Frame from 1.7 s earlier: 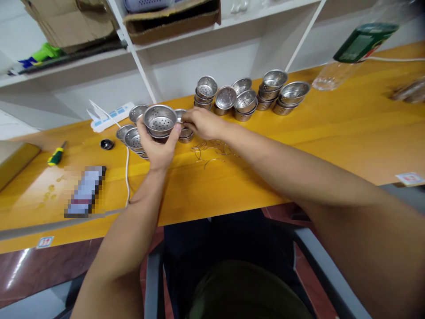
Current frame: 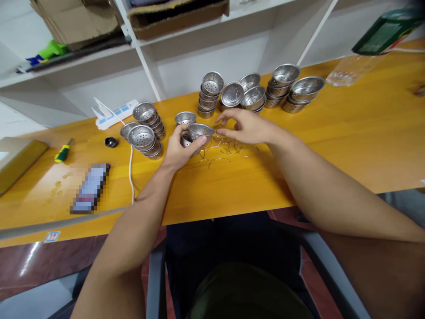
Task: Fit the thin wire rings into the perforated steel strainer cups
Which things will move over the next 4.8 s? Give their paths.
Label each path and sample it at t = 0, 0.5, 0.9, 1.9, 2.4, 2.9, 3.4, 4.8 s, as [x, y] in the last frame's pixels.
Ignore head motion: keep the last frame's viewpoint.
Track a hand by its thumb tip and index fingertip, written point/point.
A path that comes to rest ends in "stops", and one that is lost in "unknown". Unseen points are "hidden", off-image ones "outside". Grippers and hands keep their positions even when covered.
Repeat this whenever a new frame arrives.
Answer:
perforated steel strainer cup: [201, 133] [188, 96] [183, 113] [184, 113] [184, 113] [184, 113] hidden hidden
perforated steel strainer cup: [188, 141] [198, 140] [200, 141] [205, 140] [199, 137] [201, 125] [183, 106] [179, 102]
perforated steel strainer cup: [212, 83] [212, 83] [212, 83] [212, 83] [212, 83] [212, 83] [212, 83] [218, 54]
left hand: [208, 138]/[196, 130] [213, 155]/[198, 128] [212, 154]/[198, 130] [206, 152]/[206, 131] [213, 148]/[195, 125] [211, 143]/[187, 112] [197, 133]/[181, 116] [212, 145]/[208, 132]
right hand: [211, 137]/[214, 127] [188, 104]/[195, 109] [188, 121]/[186, 117] [197, 146]/[221, 145] [218, 115]/[231, 129] [196, 138]/[193, 105] [176, 120]/[173, 98] [204, 87]/[215, 89]

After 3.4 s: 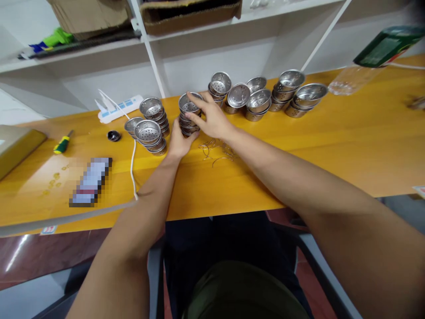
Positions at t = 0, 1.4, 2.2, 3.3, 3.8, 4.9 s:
perforated steel strainer cup: [220, 83] [229, 55] [215, 143] [202, 127] [194, 121] [197, 125]
perforated steel strainer cup: hidden [217, 71] [203, 147] [195, 144] [192, 137] [193, 140]
pile of thin wire rings: [221, 152] [221, 152] [221, 152] [221, 152] [224, 149] [253, 139]
left hand: [200, 133]/[185, 114] [216, 144]/[212, 131] [220, 142]/[216, 139] [195, 126]/[202, 131] [193, 122]/[192, 123] [196, 126]/[191, 128]
right hand: [181, 118]/[179, 96] [211, 87]/[221, 89] [217, 148]/[228, 145] [237, 104]/[238, 122] [202, 151]/[202, 138] [222, 136]/[224, 118]

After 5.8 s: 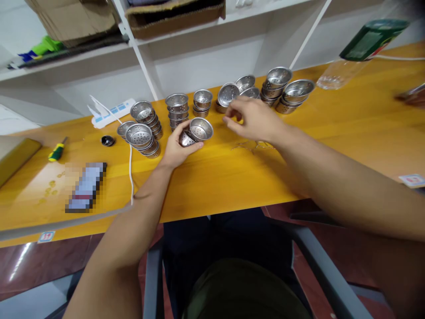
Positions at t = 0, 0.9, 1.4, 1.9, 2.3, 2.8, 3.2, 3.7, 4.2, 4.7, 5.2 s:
perforated steel strainer cup: [200, 129] [209, 130] [209, 130] [209, 130] [209, 130] hidden hidden hidden hidden hidden hidden
perforated steel strainer cup: [187, 138] [191, 136] [195, 142] [197, 142] [196, 134] [206, 128] [206, 124] stops
perforated steel strainer cup: [228, 95] [228, 95] [228, 95] [228, 95] [228, 95] [228, 95] [228, 95] [227, 94] [231, 86] [195, 135] [195, 142]
left hand: [204, 147]/[193, 121] [203, 147]/[187, 126] [198, 153]/[199, 138] [196, 155]/[199, 139] [203, 144]/[189, 128] [206, 142]/[196, 123] [207, 145]/[195, 124] [206, 145]/[195, 126] [203, 142]/[196, 125] [209, 149]/[190, 117] [205, 160]/[200, 126]
right hand: [218, 124]/[218, 119] [206, 127]/[201, 119] [198, 151]/[205, 146] [199, 146]/[208, 140] [222, 126]/[235, 129] [202, 142]/[199, 115] [198, 129]/[201, 117] [214, 111]/[216, 101] [222, 106]/[223, 98] [200, 140]/[202, 140] [200, 154]/[210, 149]

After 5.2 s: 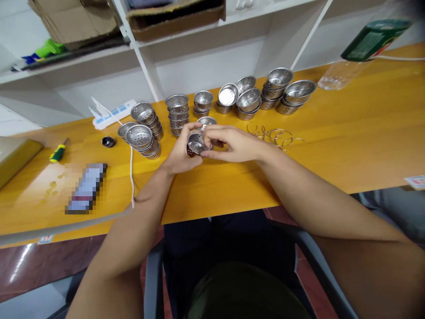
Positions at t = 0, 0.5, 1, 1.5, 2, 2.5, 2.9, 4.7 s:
perforated steel strainer cup: [196, 144] [200, 144] [197, 131] [205, 119] [205, 122] [205, 122] hidden hidden
perforated steel strainer cup: [203, 98] [203, 98] [203, 98] [203, 98] [202, 98] [209, 72] [196, 131] [204, 112]
left hand: [206, 161]/[201, 127] [209, 157]/[202, 128] [207, 145]/[188, 121] [205, 144]/[189, 121] [197, 142]/[188, 122] [198, 139]/[186, 119] [203, 155]/[193, 121] [195, 133]/[187, 126]
right hand: [201, 155]/[211, 151] [210, 119]/[216, 127] [212, 128]/[218, 117] [196, 125]/[200, 112] [201, 110]/[204, 105] [197, 91]/[209, 88] [194, 151]/[200, 149] [200, 97]/[209, 100]

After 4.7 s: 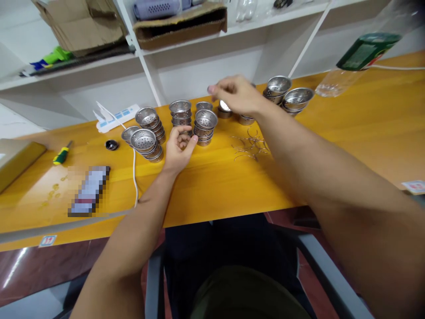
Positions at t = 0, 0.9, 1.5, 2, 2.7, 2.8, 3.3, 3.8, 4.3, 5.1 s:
perforated steel strainer cup: [204, 106] [200, 130] [207, 136] [197, 126] [206, 112] stops
perforated steel strainer cup: [224, 106] [224, 106] [224, 106] [224, 106] [224, 106] [224, 106] [227, 102] [227, 92] [211, 126] [209, 147]
perforated steel strainer cup: hidden hidden hidden hidden hidden hidden hidden hidden [196, 144] [198, 157]
left hand: [198, 136]/[190, 129] [200, 145]/[198, 124] [199, 136]/[201, 129] [188, 129]/[187, 121] [205, 140]/[193, 127] [203, 140]/[193, 128] [199, 140]/[194, 133] [201, 140]/[195, 135] [197, 144]/[200, 124] [209, 152]/[205, 142]
right hand: [203, 101]/[211, 105] [196, 154]/[210, 147] [207, 145]/[213, 139] [220, 133]/[229, 134] [201, 122]/[203, 125] [207, 106]/[209, 112] [226, 106]/[226, 105] [223, 106]/[226, 103] [211, 143]/[222, 143] [205, 166]/[221, 154]

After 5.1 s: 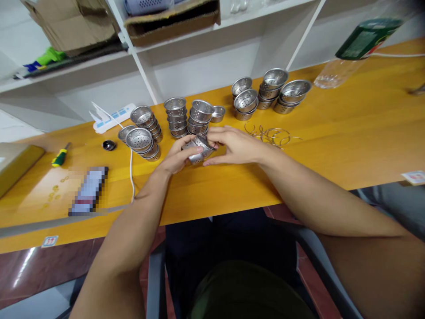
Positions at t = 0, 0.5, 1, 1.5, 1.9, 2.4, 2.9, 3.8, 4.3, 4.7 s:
perforated steel strainer cup: [202, 144] [199, 144] [201, 140] [210, 148] hidden hidden hidden hidden hidden hidden
perforated steel strainer cup: [195, 155] [191, 152] [190, 154] [188, 156] [199, 142] [195, 145] [194, 145] [203, 137] stops
perforated steel strainer cup: [218, 113] [218, 113] [218, 113] [218, 113] [218, 113] [218, 113] [218, 113] [216, 113] [226, 103] [200, 134]
left hand: [205, 150]/[202, 140] [200, 148]/[198, 139] [197, 147]/[196, 134] [196, 144]/[191, 151] [199, 161]/[195, 133] [193, 143]/[200, 138] [191, 138]/[196, 148] [205, 148]/[195, 137] [200, 138]/[186, 121] [205, 147]/[196, 124]
right hand: [201, 164]/[217, 151] [204, 157]/[212, 153] [222, 141]/[225, 138] [206, 161]/[207, 148] [211, 139]/[205, 136] [207, 160]/[207, 161] [200, 160]/[202, 161] [217, 124]/[212, 116] [217, 111]/[219, 115] [206, 145]/[209, 146]

